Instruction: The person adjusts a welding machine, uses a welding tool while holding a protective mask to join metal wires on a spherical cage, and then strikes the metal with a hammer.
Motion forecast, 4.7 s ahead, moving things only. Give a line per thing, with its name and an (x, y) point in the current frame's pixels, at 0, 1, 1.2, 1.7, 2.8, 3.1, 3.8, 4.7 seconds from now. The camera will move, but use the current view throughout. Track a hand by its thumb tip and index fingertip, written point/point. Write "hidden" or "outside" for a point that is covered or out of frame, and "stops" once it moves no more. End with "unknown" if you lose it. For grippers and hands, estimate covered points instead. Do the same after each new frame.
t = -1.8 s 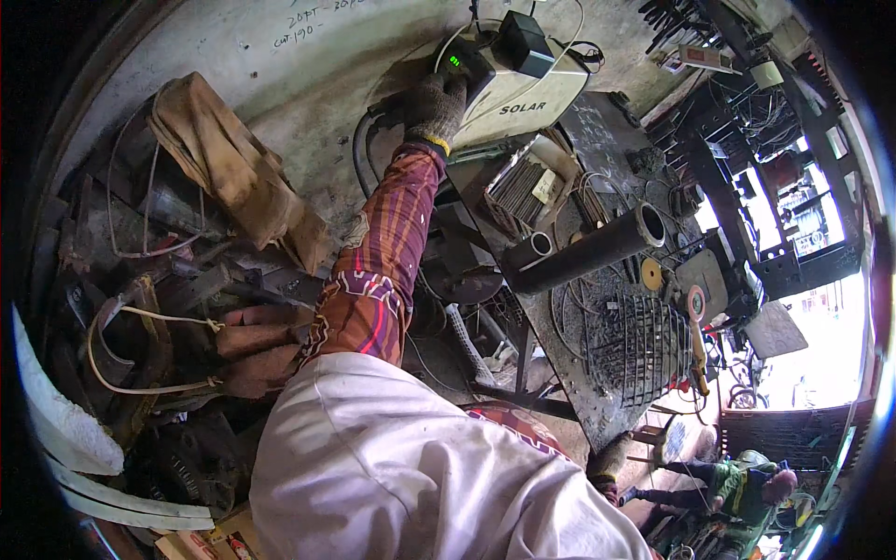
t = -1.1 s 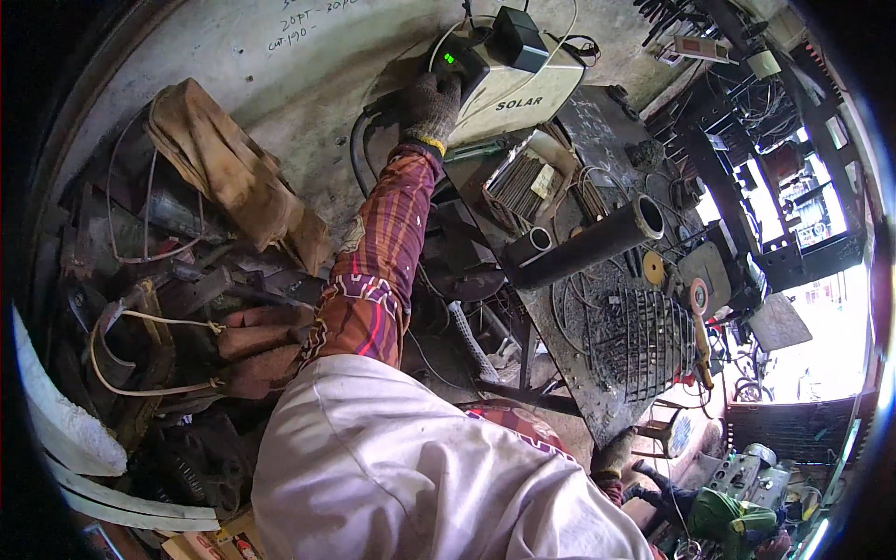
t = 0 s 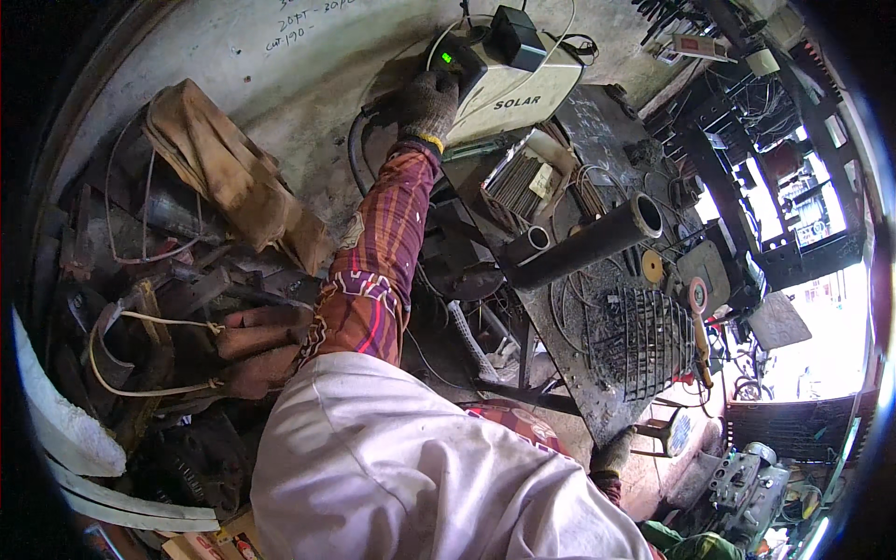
left hand: (453, 76)/(443, 80) (456, 76)/(443, 81) (453, 74)/(442, 76) (450, 75)/(440, 81) (452, 72)/(442, 78) (453, 75)/(443, 82) (455, 75)/(444, 80) (508, 185)/(497, 158)

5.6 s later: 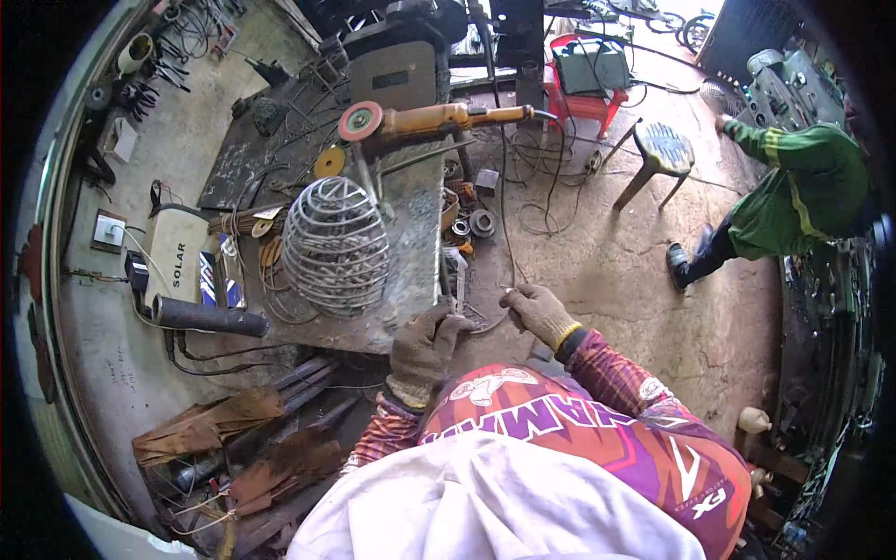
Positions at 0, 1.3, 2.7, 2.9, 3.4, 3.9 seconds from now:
handheld welding mask: (392, 77) (392, 77) (413, 33) (472, 124) (391, 338) (401, 327)
welding electrode holder with rod and cable: (479, 17) (479, 17) (627, 53) (644, 62) (565, 112) (494, 140)
left hand: (458, 321)/(451, 305) (492, 70)/(474, 65) (426, 59)/(410, 64) (479, 177)/(464, 180) (424, 412)/(387, 408) (433, 413)/(399, 400)
right hand: (506, 293)/(505, 308) (516, 16)/(508, 26) (621, 64)/(611, 48) (650, 72)/(636, 69) (578, 164)/(576, 157) (526, 177)/(523, 167)

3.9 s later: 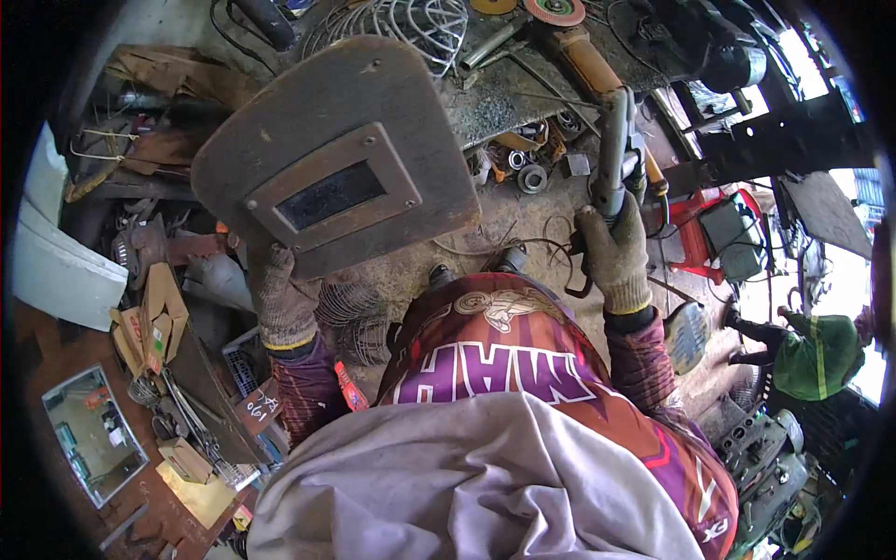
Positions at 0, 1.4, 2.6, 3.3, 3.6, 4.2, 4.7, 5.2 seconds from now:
handheld welding mask: (339, 165) (372, 81) (366, 60) (417, 57) (426, 60) (416, 51) (297, 49) (388, 58)
welding electrode holder with rod and cable: (613, 154) (627, 165) (589, 135) (608, 150) (608, 160) (617, 133) (601, 134) (602, 133)
left hand: (278, 253)/(278, 212) (297, 160)/(301, 127) (262, 142)/(280, 104) (289, 129)/(290, 92) (319, 125)/(301, 94) (321, 104)/(299, 82) (187, 155)/(217, 103) (251, 135)/(266, 99)
right hand: (584, 209)/(595, 200) (577, 188)/(589, 176) (548, 165)/(565, 143) (546, 165)/(560, 147) (550, 164)/(562, 145) (546, 163)/(557, 162) (559, 157)/(564, 137) (552, 163)/(560, 145)

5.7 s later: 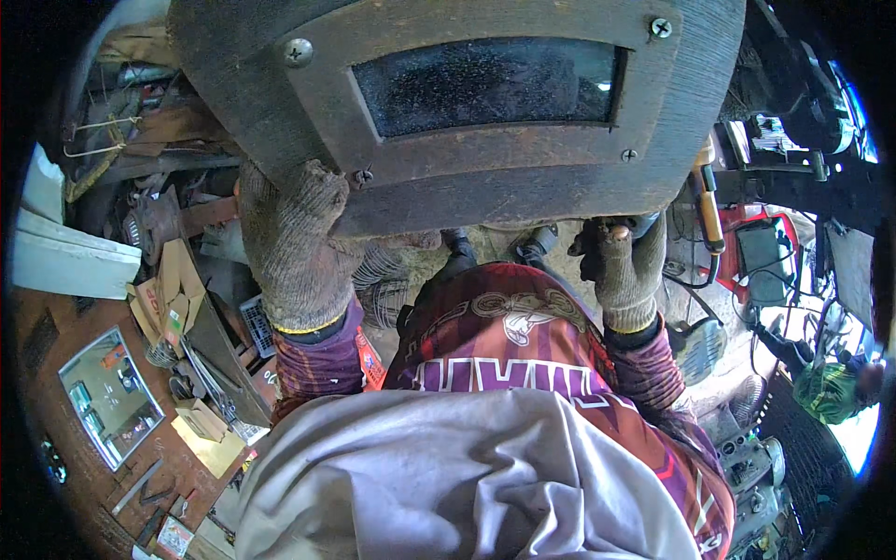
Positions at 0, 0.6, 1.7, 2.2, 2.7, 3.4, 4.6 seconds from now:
handheld welding mask: (469, 92) (322, 71) (484, 94) (266, 70) (275, 76) (475, 103) (279, 82)
welding electrode holder with rod and cable: (640, 224) (665, 158) hidden (674, 175) (662, 166) hidden (657, 180)
left hand: (289, 186)/(286, 129) (186, 201)/(205, 145) (314, 192)/(291, 152) (181, 221)/(178, 167) (177, 220)/(177, 162) (297, 185)/(271, 133) (172, 217)/(183, 157)
right hand: (615, 229)/(625, 192) (610, 227)/(623, 180) (617, 221)/(611, 194) (628, 230)/(630, 190) (607, 235)/(620, 185) (598, 224)/(609, 186) (600, 245)/(615, 194)

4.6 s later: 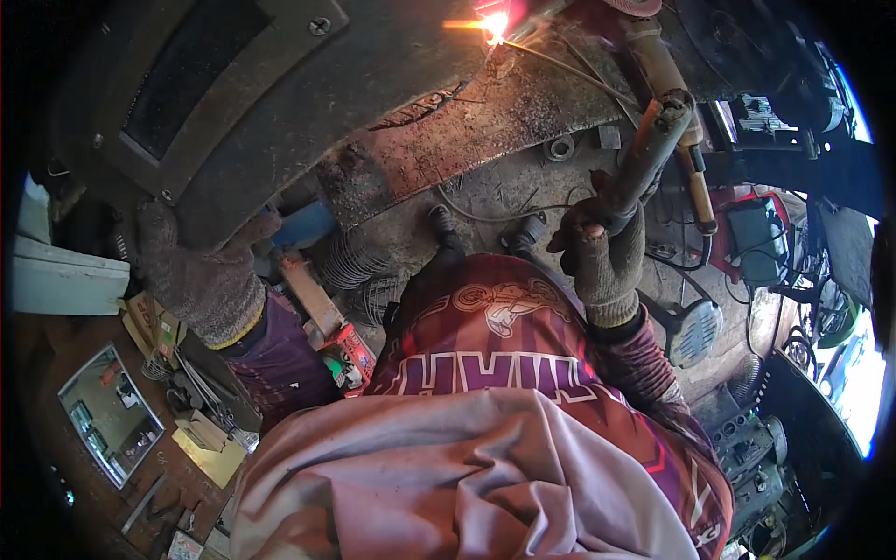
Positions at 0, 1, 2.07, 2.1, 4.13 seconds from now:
handheld welding mask: (245, 87) (459, 108) (235, 90) (228, 89) (466, 106)
welding electrode holder with rod and cable: (645, 160) hidden (663, 163) (664, 164) hidden
left hand: (148, 237)/(154, 174) (293, 229)/(281, 197) (134, 261)/(139, 187) (129, 263)/(135, 189) (250, 254)/(235, 193)
right hand: (590, 231)/(603, 176) (575, 225)/(581, 192) (606, 231)/(605, 189) (603, 231)/(605, 184) (579, 219)/(588, 190)

